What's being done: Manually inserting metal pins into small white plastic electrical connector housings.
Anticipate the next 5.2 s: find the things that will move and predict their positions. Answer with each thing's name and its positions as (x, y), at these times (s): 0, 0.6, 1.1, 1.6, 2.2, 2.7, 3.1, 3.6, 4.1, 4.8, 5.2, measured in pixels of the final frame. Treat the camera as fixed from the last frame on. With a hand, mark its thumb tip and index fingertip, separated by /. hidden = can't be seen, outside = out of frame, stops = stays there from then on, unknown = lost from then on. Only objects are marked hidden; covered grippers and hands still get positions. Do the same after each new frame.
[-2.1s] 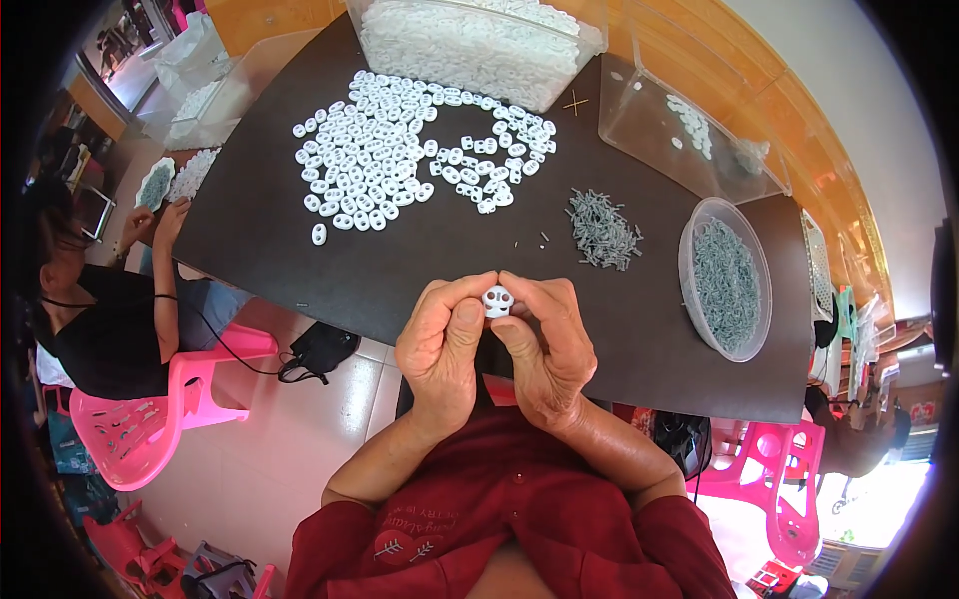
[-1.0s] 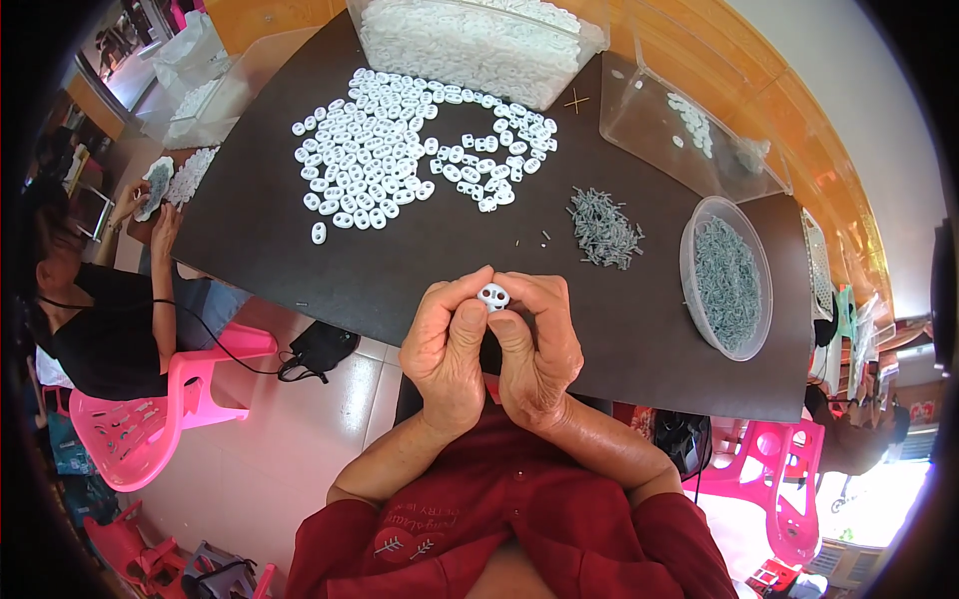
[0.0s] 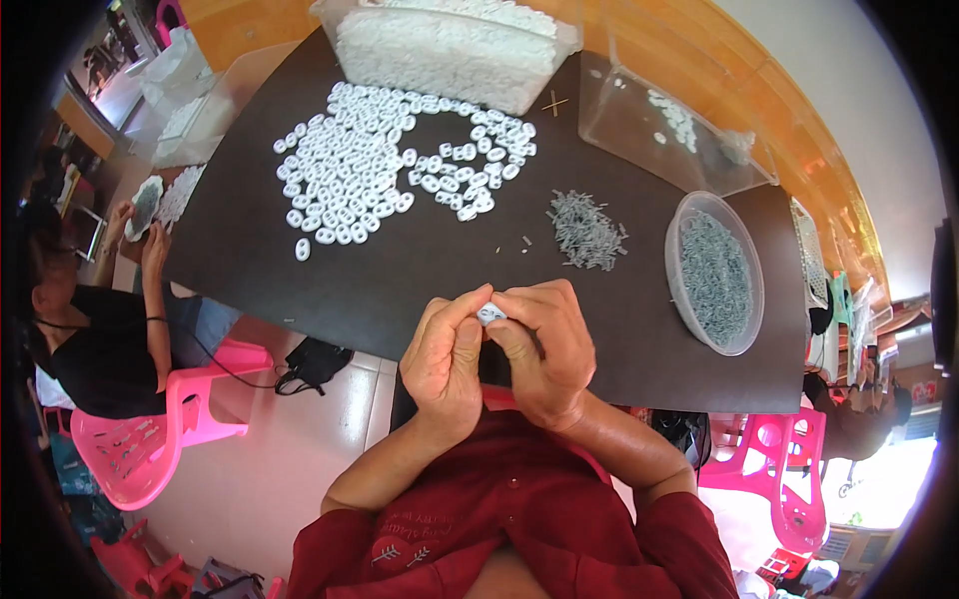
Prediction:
small white plastic insert: hidden hidden hidden (476, 258) (484, 277) (473, 286) (470, 290) (468, 292) (468, 297) (458, 285) (443, 276)
small grey metal pin: (526, 241) (526, 241) (526, 241) (514, 255) (497, 275) (487, 287) (481, 290) (480, 291) (474, 289) (466, 285) (453, 271)
left hand: (476, 318)/(478, 290) (452, 229)/(454, 221) (456, 223)/(453, 221) (473, 260)/(470, 251) (480, 274)/(485, 269) (482, 290)/(487, 281) (478, 294)/(480, 287) (475, 295)/(476, 291) (478, 300)/(471, 294) (464, 287)/(467, 281) (443, 277)/(449, 265)
right hand: (506, 314)/(514, 295) (717, 101)/(717, 90) (541, 244)/(540, 237) (534, 247)/(535, 245) (508, 281)/(505, 265) (501, 290)/(502, 269) (497, 292)/(497, 271) (494, 294)/(495, 275) (487, 300)/(484, 279) (488, 278)/(484, 267) (492, 211)/(499, 200)

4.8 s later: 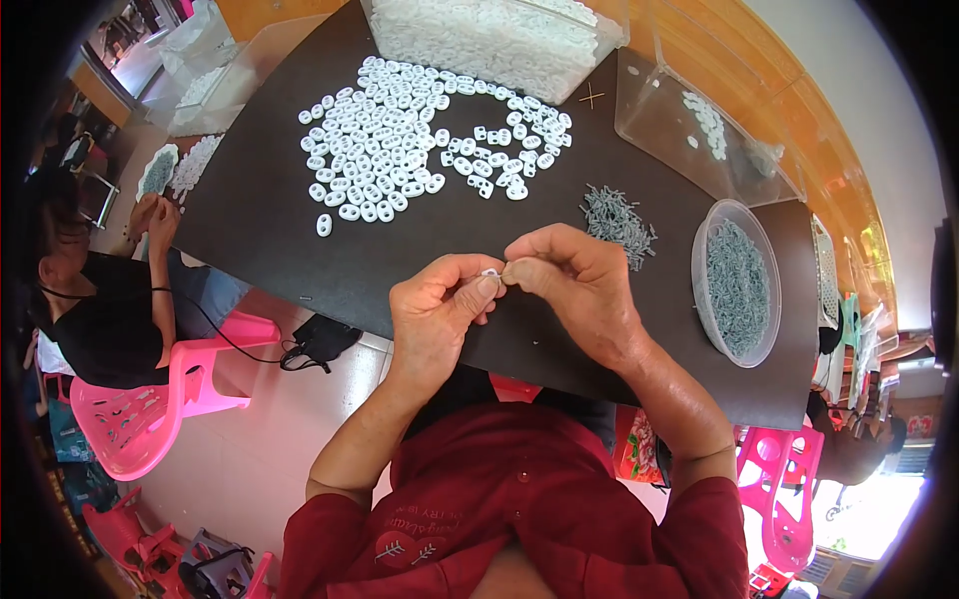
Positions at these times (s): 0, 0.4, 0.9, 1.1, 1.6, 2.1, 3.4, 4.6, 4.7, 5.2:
small white plastic insert: (490, 274) (475, 263) (471, 263) (476, 259) (472, 235) (487, 227) (487, 237) (480, 253) stops
white oval connector housing: (517, 192) (519, 205) (522, 221) (524, 223) (516, 228) (510, 230) (503, 232) (501, 238) (497, 239) (483, 248)
small grey metal pin: (501, 276) (488, 260) (485, 260) (490, 256) (486, 231) hidden hidden hidden hidden hidden
left hand: (496, 277)/(499, 270) (475, 264)/(481, 253) (474, 265)/(478, 253) (477, 261)/(481, 249) (474, 232)/(478, 221) (485, 221)/(492, 218) (480, 232)/(489, 229) (484, 257)/(486, 243) (483, 258)/(485, 244) (481, 257)/(477, 230)
right hand: (522, 270)/(518, 258) (526, 200)/(534, 189) (528, 229)/(532, 218) (525, 233)/(522, 216) (523, 228)/(518, 213) (517, 231)/(509, 216) (512, 230)/(506, 223) (512, 233)/(505, 222) (508, 236)/(502, 225) (506, 246)/(497, 232)

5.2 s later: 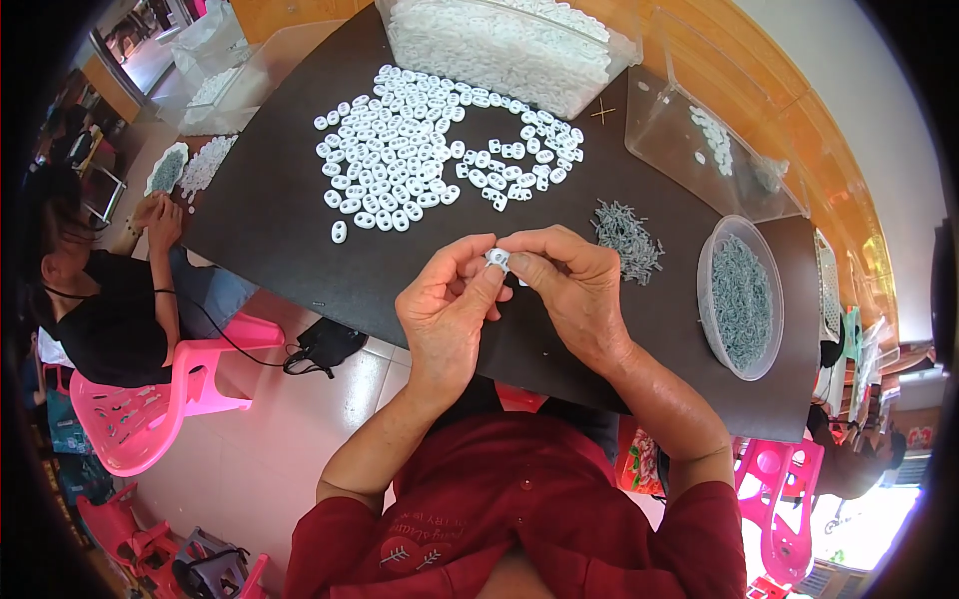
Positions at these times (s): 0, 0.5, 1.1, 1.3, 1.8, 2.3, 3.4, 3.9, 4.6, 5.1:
small white plastic insert: (494, 267) (505, 281) (518, 300) (514, 307) (506, 312) (506, 316) hidden hidden hidden hidden
white oval connector housing: (498, 259) (503, 269) (514, 285) (510, 293) (503, 299) (502, 304) (503, 315) (760, 108) hidden hidden
left hand: (495, 268)/(490, 241) (498, 276)/(499, 247) (501, 295)/(505, 258) (501, 304)/(503, 267) (487, 303)/(497, 276) (494, 316)/(497, 281) (484, 317)/(490, 292) (494, 269)/(494, 251) (496, 261)/(497, 247) (505, 259)/(492, 256)
right hand: (519, 258)/(510, 244) (515, 284)/(509, 259) (522, 307)/(521, 270) (513, 314)/(516, 277) (508, 320)/(515, 285) (503, 319)/(515, 285) (513, 318)/(521, 294) (765, 107)/(767, 101) (654, 183)/(656, 173) (556, 270)/(551, 256)

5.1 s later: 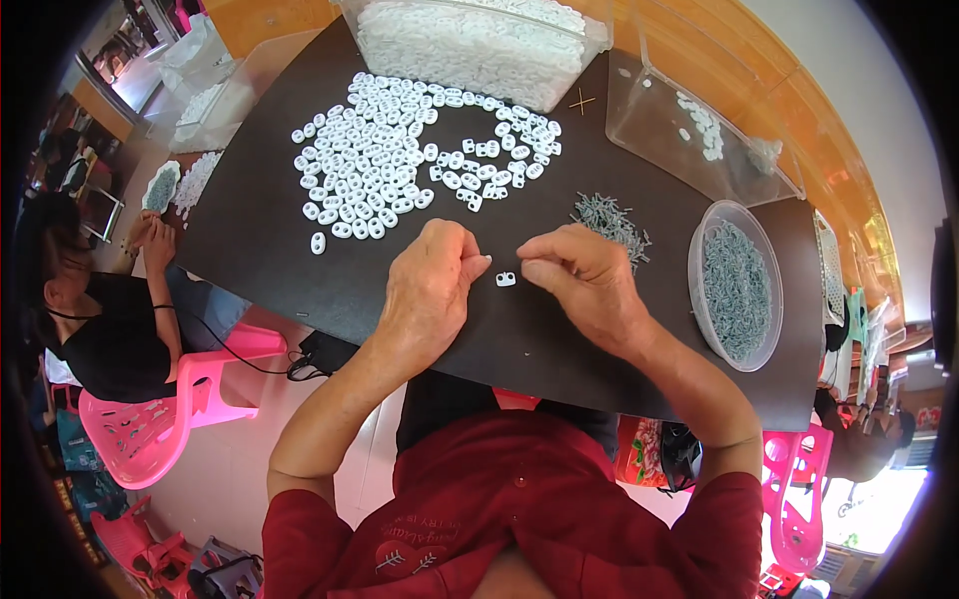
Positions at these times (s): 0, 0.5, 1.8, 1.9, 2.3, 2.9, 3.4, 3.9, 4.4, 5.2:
small white two-hole insert: (487, 259) (491, 261) (482, 275) (479, 274) (477, 277) (476, 278) (472, 272) (489, 282) (486, 289) (473, 272)
small grey metal pin: hidden hidden hidden (546, 221) (546, 221) (525, 242) (504, 263) (501, 282) (495, 278) (486, 271)
left hand: (481, 260)/(468, 258) (493, 273)/(496, 256) (479, 274)/(476, 270) (480, 275)/(478, 263) (480, 281)/(479, 262) (475, 282)/(477, 266) (475, 269)/(478, 265) (493, 284)/(498, 277) (493, 292)/(490, 286) (472, 271)/(480, 265)
right hand: (535, 268)/(529, 254) (509, 266)/(503, 275) (604, 236)/(599, 223) (606, 232)/(604, 222) (545, 208)/(540, 198) (512, 216)/(516, 211) (523, 260)/(520, 250) (514, 282)/(520, 264) (499, 285)/(505, 271) (502, 270)/(496, 262)

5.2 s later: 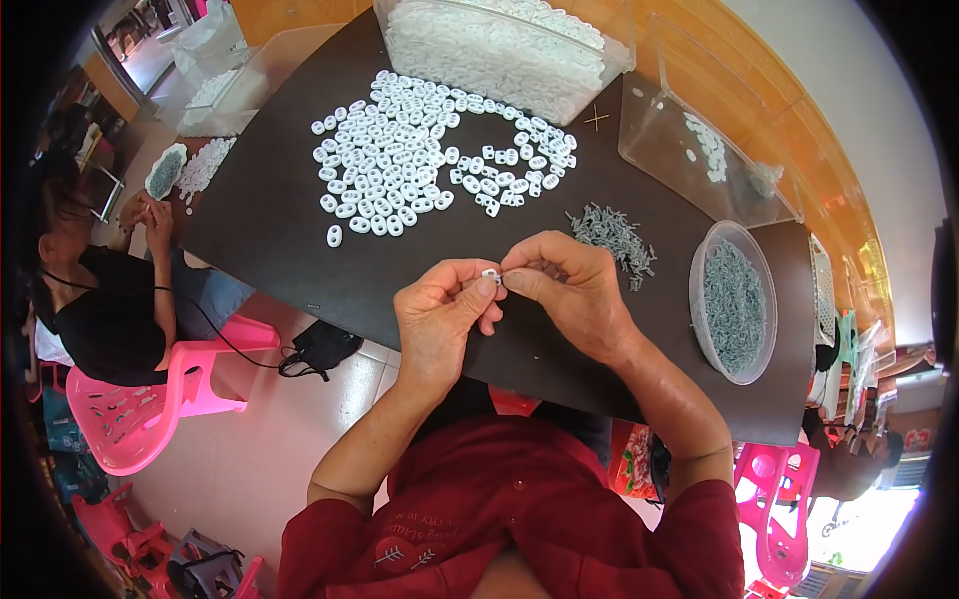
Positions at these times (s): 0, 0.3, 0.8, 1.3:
right hand: (516, 275)/(512, 267) (502, 277)/(504, 274) (523, 187)/(519, 178) (476, 196)/(472, 189)

